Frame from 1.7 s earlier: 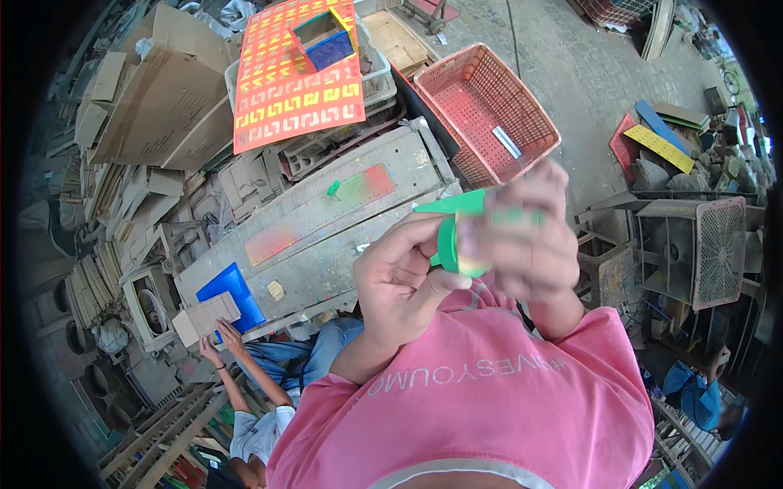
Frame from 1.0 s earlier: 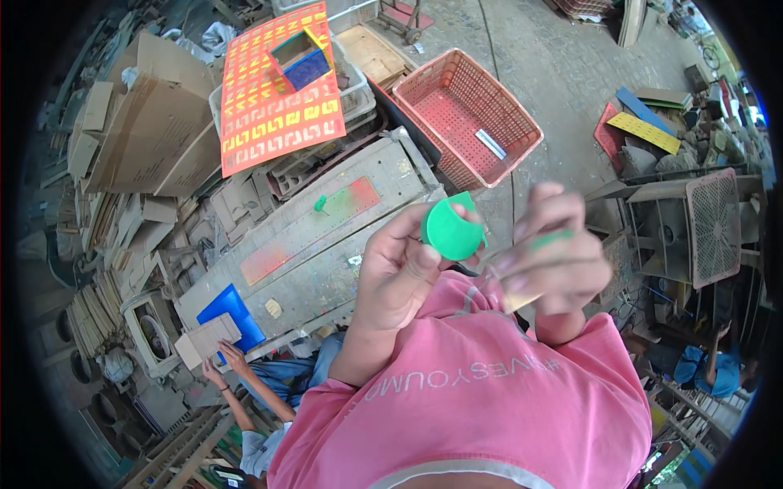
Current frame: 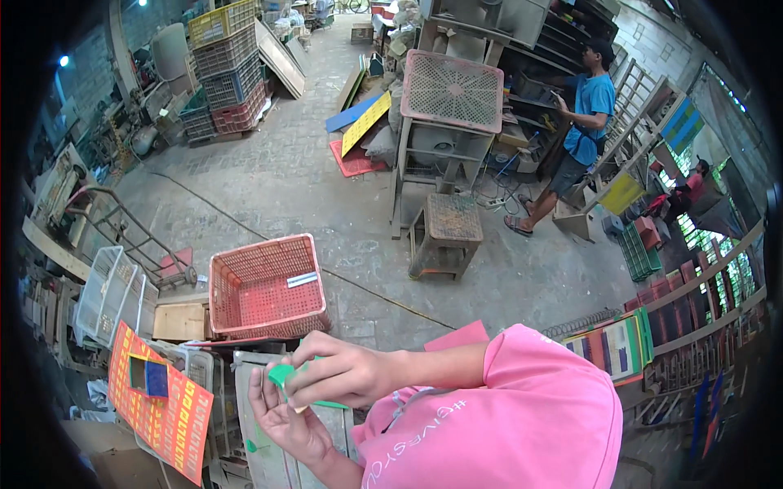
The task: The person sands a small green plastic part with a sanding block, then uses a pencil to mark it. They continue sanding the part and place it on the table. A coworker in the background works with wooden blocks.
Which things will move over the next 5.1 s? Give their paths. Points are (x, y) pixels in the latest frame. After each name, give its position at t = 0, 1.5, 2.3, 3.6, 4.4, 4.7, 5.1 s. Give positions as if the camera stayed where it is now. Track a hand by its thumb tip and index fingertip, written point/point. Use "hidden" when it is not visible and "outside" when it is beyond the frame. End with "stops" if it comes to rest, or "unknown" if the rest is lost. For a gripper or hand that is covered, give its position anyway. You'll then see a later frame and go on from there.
green crescent-shaped part: (283, 378) (311, 412) (308, 427) (304, 422) (300, 437) (308, 445) (322, 455)
folded tan sandpaper: (300, 407) hidden (315, 430) (336, 439) (338, 443) (326, 423) (331, 452)
left hand: (297, 399)/(255, 370) (313, 428)/(274, 394) (313, 447)/(273, 408) (314, 439)/(273, 407) (302, 455)/(271, 423) (305, 464)/(276, 429) (328, 467)/(279, 432)
right hand: (315, 398)/(303, 397) (336, 417)/(323, 415) (329, 424)/(315, 425) (338, 422)/(316, 427) (340, 431)/(319, 435) (332, 416)/(313, 422) (334, 449)/(313, 449)

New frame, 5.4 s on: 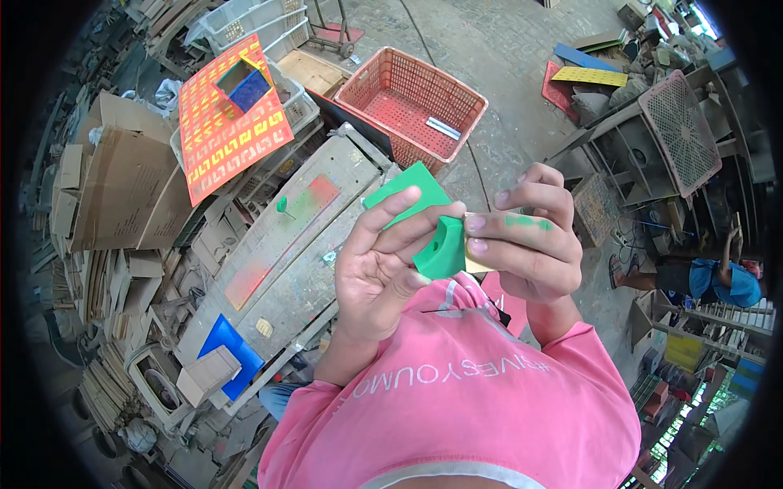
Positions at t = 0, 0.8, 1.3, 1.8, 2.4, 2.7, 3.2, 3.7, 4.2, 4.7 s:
green crescent-shaped part: (442, 249) (454, 230) (448, 238) (464, 241) (445, 233) (448, 226) (433, 220) (452, 214) (449, 225) (449, 255)
folded tan sandpaper: (476, 262) (469, 281) (460, 285) (497, 261) (460, 283) (464, 268) (453, 252) (480, 239) (486, 221) (489, 220)
left hand: (423, 273)/(405, 187) (453, 265)/(428, 202) (458, 268)/(424, 217) (453, 262)/(441, 210) (457, 257)/(424, 216) (454, 258)/(427, 207) (420, 232)/(428, 194) (412, 209)/(450, 185) (401, 210)/(452, 187) (403, 236)/(452, 197)
right hand: (470, 261)/(468, 241) (458, 277)/(461, 261) (462, 290)/(455, 270) (487, 260)/(492, 246) (477, 284)/(468, 264) (471, 267)/(468, 254) (460, 250)/(457, 237) (469, 247)/(471, 229) (482, 234)/(478, 214) (491, 233)/(482, 213)

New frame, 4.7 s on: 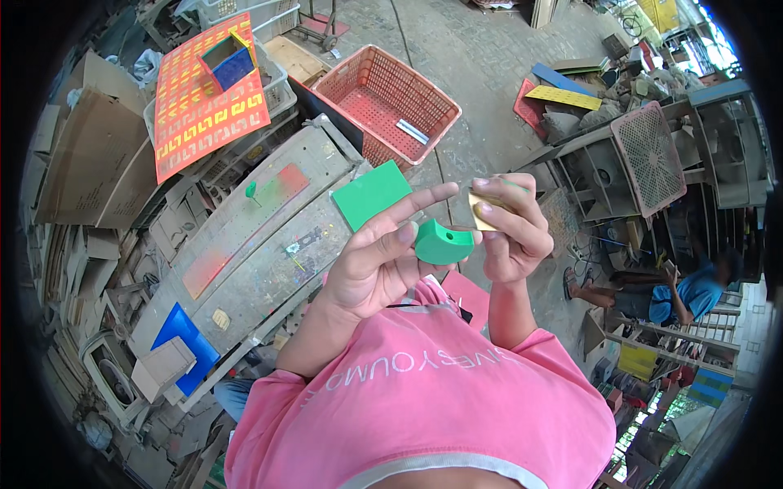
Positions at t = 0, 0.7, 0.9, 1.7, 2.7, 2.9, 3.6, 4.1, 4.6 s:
green crescent-shaped part: (443, 244) (443, 244) (448, 245) (457, 239) (440, 217) (445, 212) (435, 238) stops
folded tan sandpaper: (483, 214) (470, 264) (474, 281) (487, 253) (456, 261) (467, 258) (461, 277) (469, 281) (470, 277)
left hand: (405, 221)/(445, 191) (420, 245)/(426, 181) (425, 248)/(431, 184) (426, 239)/(444, 185) (434, 239)/(428, 180) (447, 247)/(431, 173) (443, 267)/(421, 198) (445, 275)/(428, 208) (446, 271)/(428, 208)
right hand: (482, 227)/(479, 207) (477, 267)/(469, 245) (475, 280)/(467, 258) (475, 259)/(484, 240) (447, 263)/(454, 252) (458, 256)/(462, 245) (465, 268)/(462, 250) (475, 268)/(473, 253) (471, 275)/(464, 263)

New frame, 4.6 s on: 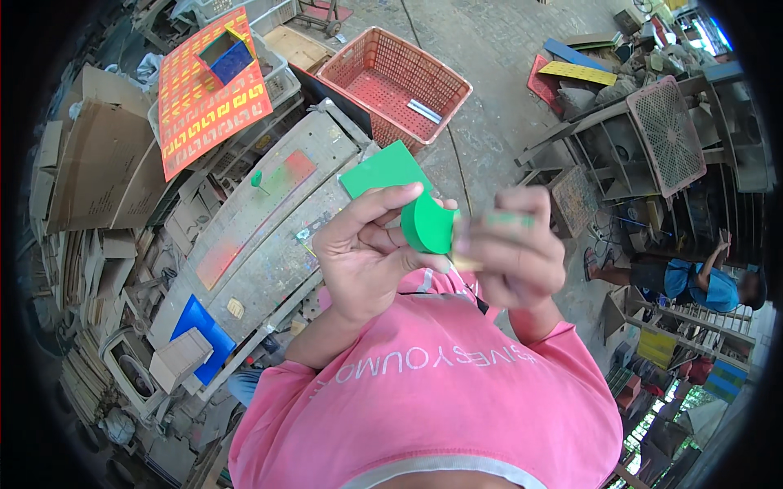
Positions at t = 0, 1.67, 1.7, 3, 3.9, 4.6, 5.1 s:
green crescent-shaped part: (427, 226) (430, 227) (431, 223) (428, 239) (449, 255) (445, 241) (460, 239)
folded tan sandpaper: (466, 263) (456, 281) (455, 281) (448, 251) (497, 188) (498, 268) (460, 297)
left hand: (437, 257)/(412, 187) (435, 252)/(418, 191) (436, 251)/(417, 190) (435, 266)/(418, 209) (449, 285)/(432, 213) (424, 271)/(446, 198) (427, 268)/(468, 214)
right hand: (470, 261)/(456, 248) (465, 242)/(446, 226) (466, 243)/(446, 228) (450, 260)/(434, 247) (491, 210)/(482, 182) (502, 279)/(484, 258) (486, 291)/(463, 267)

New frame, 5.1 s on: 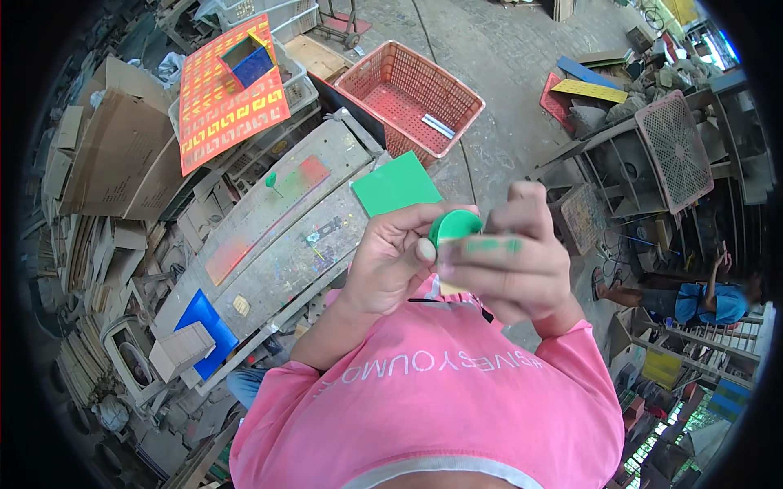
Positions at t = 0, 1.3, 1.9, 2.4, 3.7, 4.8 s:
green crescent-shaped part: (454, 229) (421, 222) (380, 201) (338, 210) (356, 196) (410, 206)
folded tan sandpaper: (453, 285) (450, 230) (396, 224) (346, 239) (385, 235) (425, 259)
left hand: (420, 251)/(463, 208) (388, 223)/(432, 196) (361, 214)/(393, 168) (318, 234)/(352, 179) (376, 231)/(340, 174) (419, 254)/(394, 175)
right hand: (479, 282)/(455, 254) (480, 231)/(465, 210) (420, 219)/(388, 195) (381, 233)/(332, 211) (402, 247)/(376, 218) (444, 260)/(421, 232)

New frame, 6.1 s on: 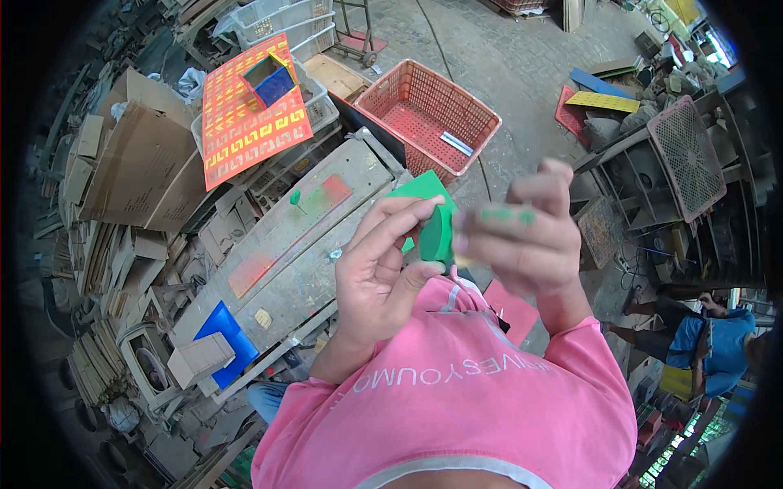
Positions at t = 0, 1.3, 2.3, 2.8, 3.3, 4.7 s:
green crescent-shaped part: (436, 236) (365, 205) (471, 86) (526, 83) (508, 77) (510, 63)
folded tan sandpaper: (462, 258) (382, 229) (476, 78) (519, 57) (532, 67) (530, 64)
left hand: (447, 267)/(431, 199) (377, 228)/(343, 172) (484, 99)/(457, 72) (503, 70)/(507, 67) (488, 72)/(495, 68) (524, 76)/(499, 68)
right hand: (479, 258)/(464, 234) (409, 234)/(384, 212) (496, 92)/(477, 78) (544, 75)/(529, 68) (552, 89)/(541, 79) (529, 76)/(526, 62)

